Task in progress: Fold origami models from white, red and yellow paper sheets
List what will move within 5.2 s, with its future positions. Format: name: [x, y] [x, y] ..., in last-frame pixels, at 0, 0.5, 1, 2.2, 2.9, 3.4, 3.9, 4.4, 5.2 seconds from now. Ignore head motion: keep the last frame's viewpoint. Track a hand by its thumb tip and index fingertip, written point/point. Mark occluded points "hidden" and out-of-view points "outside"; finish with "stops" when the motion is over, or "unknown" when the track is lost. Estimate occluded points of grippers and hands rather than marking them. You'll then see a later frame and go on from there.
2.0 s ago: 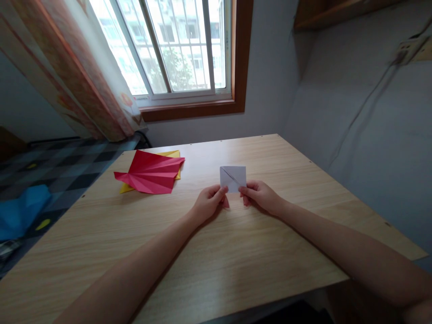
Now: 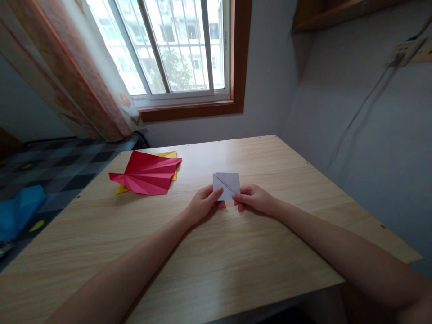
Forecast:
folded white paper: [227, 185] [226, 186] [226, 186] [226, 187] [224, 185] [224, 189] [224, 193] [223, 194] [226, 196]
left hand: [225, 189]/[224, 197] [223, 187]/[225, 192] [224, 187]/[225, 193] [225, 190]/[225, 194] [223, 187]/[224, 193] [221, 190]/[224, 187] [221, 189]/[224, 188] [223, 190]/[222, 189] [226, 195]/[227, 191]
right hand: [231, 197]/[236, 206] [229, 198]/[234, 206] [229, 197]/[234, 206] [230, 200]/[234, 207] [234, 190]/[236, 205] [235, 192]/[235, 170] [234, 196]/[227, 195] [233, 194]/[228, 192] [232, 190]/[237, 191]

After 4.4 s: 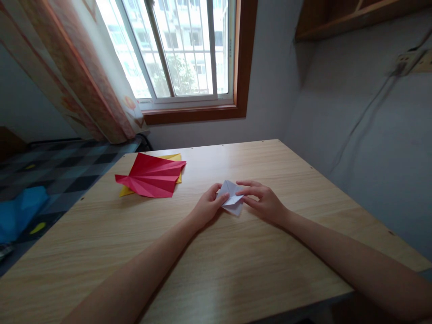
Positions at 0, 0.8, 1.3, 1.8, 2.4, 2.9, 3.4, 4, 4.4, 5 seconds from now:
left hand: [232, 193]/[230, 192] [235, 198]/[235, 194] [234, 196]/[232, 200] [233, 197]/[231, 202] [234, 199]/[233, 202] [236, 199]/[232, 206] [233, 194]/[233, 198] [231, 192]/[231, 197] [231, 191]/[230, 197] [223, 190]/[218, 175]
right hand: [241, 197]/[236, 195] [241, 193]/[245, 194] [240, 195]/[247, 190] [240, 197]/[242, 189] [236, 205]/[235, 207] [240, 198]/[237, 202] [242, 194]/[239, 200] [243, 189]/[241, 198] [244, 188]/[243, 198] [247, 186]/[249, 196]

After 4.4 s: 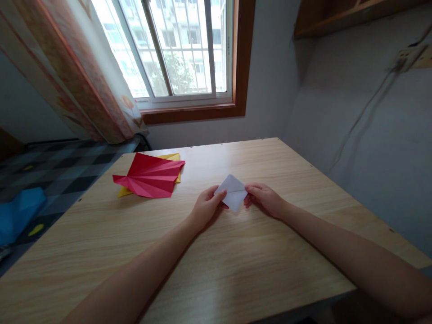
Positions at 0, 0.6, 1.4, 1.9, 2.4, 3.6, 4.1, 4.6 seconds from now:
left hand: [230, 190]/[230, 196] [222, 190]/[218, 174] [229, 202]/[236, 192] [228, 200]/[238, 192] [232, 194]/[229, 202] [233, 199]/[232, 203] [231, 196]/[231, 202] [221, 194]/[231, 194]
right hand: [244, 187]/[243, 197] [246, 185]/[248, 196] [244, 188]/[250, 201] [244, 187]/[250, 206] [247, 183]/[247, 190] [239, 198]/[233, 195] stops

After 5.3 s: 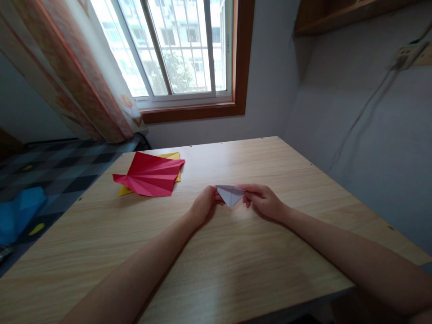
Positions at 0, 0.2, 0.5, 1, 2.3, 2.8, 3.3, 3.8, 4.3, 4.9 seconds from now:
folded white paper: [230, 195] [230, 195] [231, 196] [232, 197] [234, 193] [234, 195] [232, 194] [231, 189] [230, 187] [239, 201]
left hand: [218, 189]/[229, 194] [218, 189]/[228, 194] [219, 189]/[230, 194] [227, 188]/[230, 198] [231, 188]/[231, 195] [232, 190]/[229, 201] [241, 205]/[235, 197] [235, 194]/[233, 192] [230, 191]/[230, 191] [234, 200]/[240, 196]
right hand: [245, 194]/[233, 189] [245, 195]/[232, 190] [247, 196]/[232, 193] [248, 195]/[232, 193] [244, 188]/[243, 197] [240, 193]/[245, 205] [240, 192]/[244, 206] [241, 191]/[240, 202] [239, 193]/[234, 197] [238, 194]/[242, 203]

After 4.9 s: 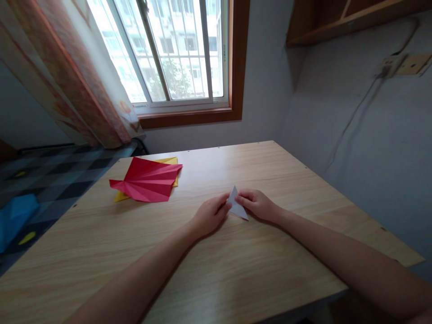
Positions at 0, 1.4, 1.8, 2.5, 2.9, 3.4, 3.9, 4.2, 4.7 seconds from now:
folded white paper: [236, 205] [238, 210] [239, 210] [232, 195] [228, 187] [229, 188] [229, 200] [228, 203] [228, 204]
left hand: [231, 204]/[237, 201] [232, 209]/[237, 207] [233, 210]/[235, 211] [228, 195]/[225, 203] [224, 190]/[225, 196] [220, 187]/[228, 195] [227, 193]/[225, 203] stops
right hand: [234, 198]/[239, 208] [234, 192]/[243, 205] [235, 190]/[244, 205] [233, 196]/[236, 206] [233, 196]/[233, 202] [236, 192]/[236, 203] [235, 195]/[235, 205] [232, 200]/[230, 205] [231, 201]/[230, 206]

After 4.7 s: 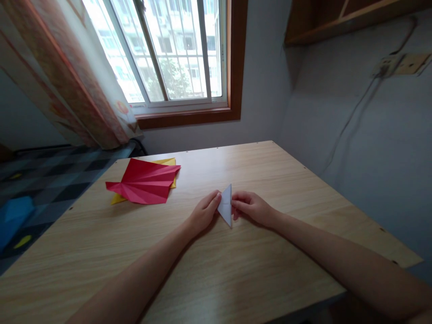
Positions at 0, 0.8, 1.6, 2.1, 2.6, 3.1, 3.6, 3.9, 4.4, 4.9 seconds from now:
folded white paper: [226, 206] [231, 202] [230, 205] [227, 206] [226, 203] [226, 203] [224, 198] [225, 197] [230, 197] [235, 208]
left hand: [224, 194]/[221, 206] [225, 196]/[225, 210] [226, 193]/[231, 209] [226, 195]/[226, 209] [225, 195]/[222, 209] [226, 195]/[223, 209] [228, 200]/[229, 206] [229, 200]/[229, 205] [231, 204]/[229, 209] [233, 208]/[231, 216]
right hand: [229, 204]/[228, 208] [232, 201]/[234, 199] [238, 199]/[233, 201] [239, 201]/[229, 201] [230, 205]/[238, 217] [229, 206]/[237, 215] [230, 202]/[237, 214] [230, 201]/[238, 212] [232, 199]/[234, 209] [233, 199]/[240, 209]

